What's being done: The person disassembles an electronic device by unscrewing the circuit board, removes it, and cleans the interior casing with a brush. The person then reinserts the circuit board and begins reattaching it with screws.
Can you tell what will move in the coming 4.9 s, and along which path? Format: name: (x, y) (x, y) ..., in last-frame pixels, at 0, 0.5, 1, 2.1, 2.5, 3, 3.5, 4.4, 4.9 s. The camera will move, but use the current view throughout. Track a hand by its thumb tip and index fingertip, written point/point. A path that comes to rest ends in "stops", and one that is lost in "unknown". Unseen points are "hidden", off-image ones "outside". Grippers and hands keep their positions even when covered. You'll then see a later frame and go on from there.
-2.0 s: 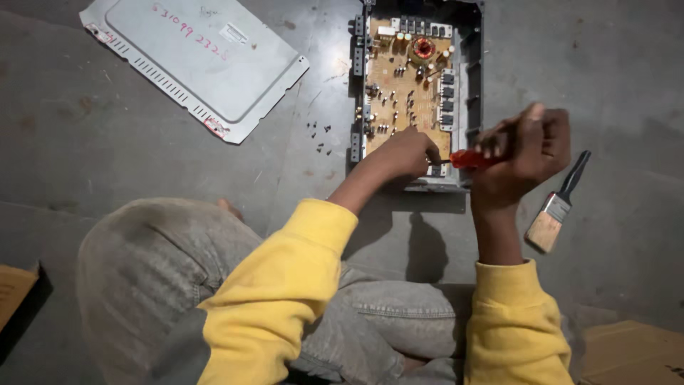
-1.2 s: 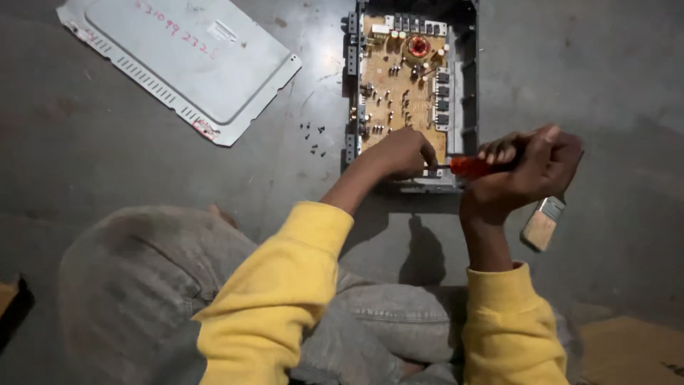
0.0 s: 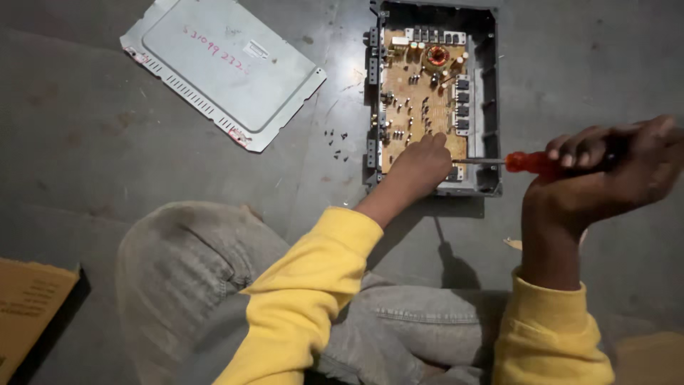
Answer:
red-handled screwdriver: (519, 161) (537, 162) (482, 169) (437, 165) (436, 164) (427, 147) (430, 155) (423, 153) (424, 151)
left hand: (435, 166)/(435, 165) (428, 178)/(432, 175) (381, 116)/(383, 115) (412, 159)/(424, 164) (408, 159)/(422, 164) (413, 164)/(421, 159) (417, 169)/(424, 158) (421, 187)/(427, 156) (412, 180)/(412, 157)
right hand: (657, 141)/(605, 159) outside/(636, 162) (594, 125)/(560, 145) (508, 116)/(491, 138) (497, 119)/(484, 132) (459, 105)/(447, 136) (479, 101)/(445, 116) (437, 140)/(444, 116) (443, 139)/(443, 113)

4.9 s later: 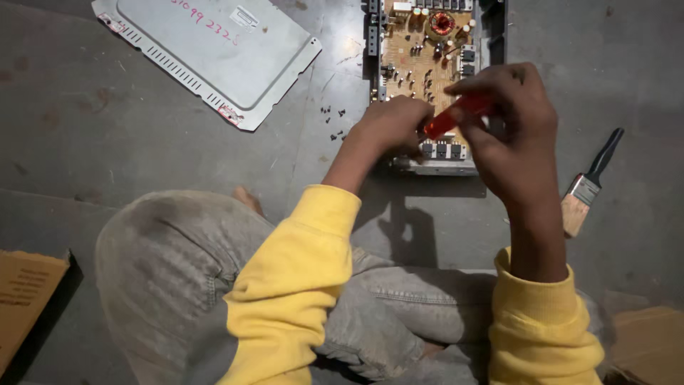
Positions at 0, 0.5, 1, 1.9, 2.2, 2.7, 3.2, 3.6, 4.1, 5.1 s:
red-handled screwdriver: (438, 125) (439, 122) (545, 97) (562, 96) (556, 99) (546, 105) (536, 115) stops
circuit board: (426, 75) (426, 75) (426, 75) (435, 69) (433, 70) (440, 65) (441, 56) (481, 0) outside outside
black metal casing: (437, 77) (437, 77) (437, 77) (437, 77) (437, 77) (437, 77) (437, 77) (437, 77) (435, 77) (451, 60)
left hand: (420, 157)/(419, 133) (405, 141)/(407, 138) (399, 113)/(402, 104) (396, 98)/(375, 98) (393, 106)/(380, 100) (415, 83)/(383, 98) (416, 84)/(393, 94) (440, 66)/(416, 60) outside outside
right hand: (459, 111)/(461, 82) (446, 122)/(456, 81) (598, 99)/(648, 61) (541, 127)/(562, 109) (536, 128)/(562, 109) (528, 125)/(554, 116) (517, 136)/(530, 132) (530, 111)/(553, 112) (474, 107)/(497, 115) (504, 108)/(493, 113)

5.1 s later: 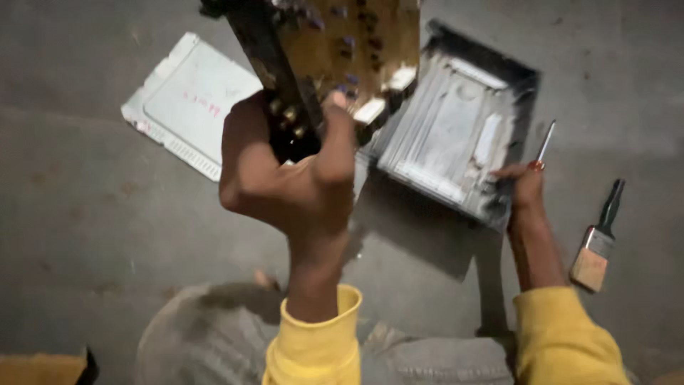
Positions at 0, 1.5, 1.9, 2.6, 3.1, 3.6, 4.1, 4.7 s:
circuit board: (337, 48) (377, 29) (496, 82) (535, 212) (488, 207) (477, 207) (475, 202) (468, 198)
black metal casing: (454, 126) (442, 63) stops
black-handled paintbrush: (600, 240) (600, 240) (600, 240) (606, 238) (676, 219) (590, 221) (511, 216) (485, 166)
left hand: (330, 91)/(300, 99) (373, 94)/(342, 97) (433, 151)/(428, 137) (493, 237)/(518, 197) (436, 226)/(447, 182) (479, 248)/(482, 232) (512, 302)/(496, 270) (516, 304)/(502, 261)
right hand: (512, 164)/(501, 169) (349, 175)/(353, 148) (583, 216)/(585, 210) (605, 227)/(621, 236) (660, 220)/(672, 220) (611, 230)/(611, 219) (523, 207)/(520, 194) (477, 168)/(479, 164)

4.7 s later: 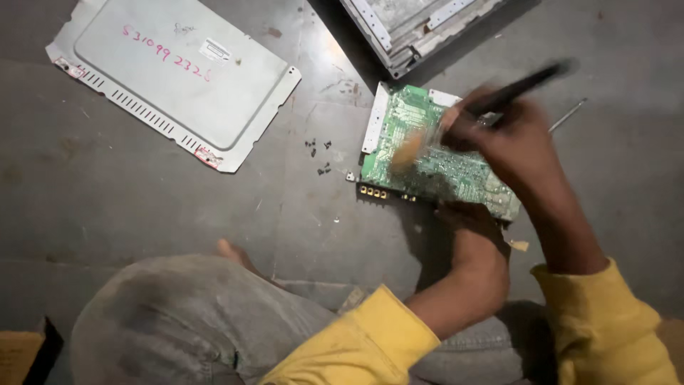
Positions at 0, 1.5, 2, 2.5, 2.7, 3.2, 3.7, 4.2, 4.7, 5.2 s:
circuit board: (444, 155) (434, 157) (434, 157) (434, 157) (434, 157) (434, 157) (434, 157) (434, 157) (424, 165) (420, 176)
black-handled paintbrush: (460, 118) outside outside outside outside (490, 5) (554, 79) (642, 181) (594, 192) (605, 193)
left hand: (488, 260)/(477, 218) (428, 139)/(408, 95) (433, 135)/(418, 89) (429, 121)/(407, 98) (428, 112)/(404, 87) (431, 117)/(401, 82) (424, 124)/(395, 88) (412, 115)/(406, 124) (427, 201)/(424, 223) (419, 208)/(408, 206)
right hand: (451, 119)/(453, 115) (436, 9)/outside outside outside outside outside outside (645, 156)/(645, 155) (650, 164)/(639, 160) (652, 183)/(642, 169)

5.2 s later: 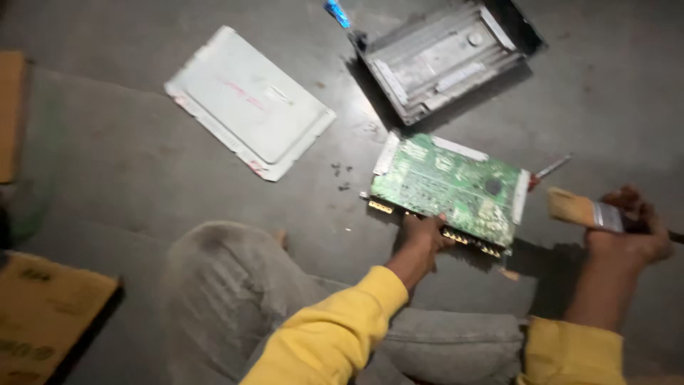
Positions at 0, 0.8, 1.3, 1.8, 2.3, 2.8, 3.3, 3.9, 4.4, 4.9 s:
circuit board: (447, 192) (436, 69) outside outside outside outside stops
black metal casing: (444, 56) (444, 56) (444, 56) (444, 56) (444, 56) (474, 51) (482, 88) (475, 167) (484, 150) (455, 133)
black-handled paintbrush: (611, 217) (586, 207) (596, 220) (596, 209) (585, 211) (598, 192) (628, 185) (582, 179) (537, 204) (526, 161)
left hand: (444, 216)/(435, 216) (392, 132)/(395, 129) outside outside (345, 4)/(347, 20) (400, 64)/(383, 62) (417, 135)/(396, 133) (400, 213)/(399, 216) (427, 172)/(407, 159) (419, 137)/(398, 138)
right hand: (657, 214)/(647, 202) (627, 204)/(619, 194) (661, 210)/(630, 193) (673, 210)/(622, 194) (660, 193)/(612, 191) outside/(640, 179) outside/(660, 181) (655, 189)/(615, 172) (542, 186)/(546, 192) (526, 145)/(522, 145)

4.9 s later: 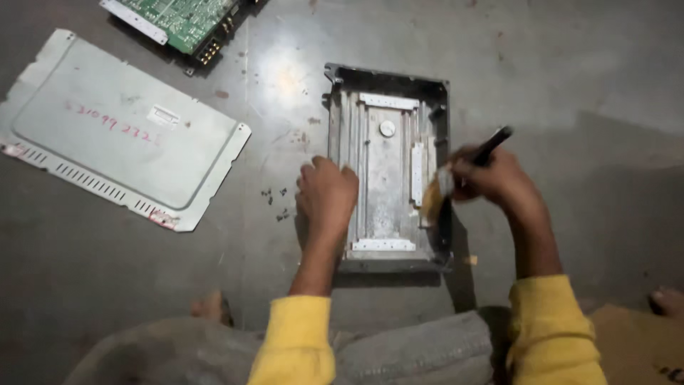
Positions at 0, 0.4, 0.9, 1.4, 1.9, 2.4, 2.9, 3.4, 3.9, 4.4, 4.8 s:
black metal casing: (389, 169) (382, 158) (370, 157) (363, 157) (370, 164) stops
black-handled paintbrush: (457, 174) (453, 105) (388, 79) (375, 87) (405, 70) (366, 105) (390, 91) (353, 178) (366, 131) (395, 114) (392, 87)
left hand: (349, 163)/(326, 164) (341, 140)/(325, 145) (336, 136)/(326, 139) (327, 136)/(318, 136) (312, 137)/(307, 134) (315, 142)/(310, 136) (310, 141)/(305, 132) (239, 117)/(234, 110) (247, 129)/(241, 122) (255, 127)/(250, 119) (254, 121)/(252, 115)
right hand: (456, 160)/(452, 156) (455, 95)/(454, 100) (391, 62)/(401, 73) (370, 78)/(376, 72) (385, 75)/(389, 66) (366, 104)/(374, 88) (374, 96)/(377, 91) (346, 170)/(351, 174) (355, 149)/(365, 142) (372, 116)/(373, 108) (381, 88)/(386, 80)

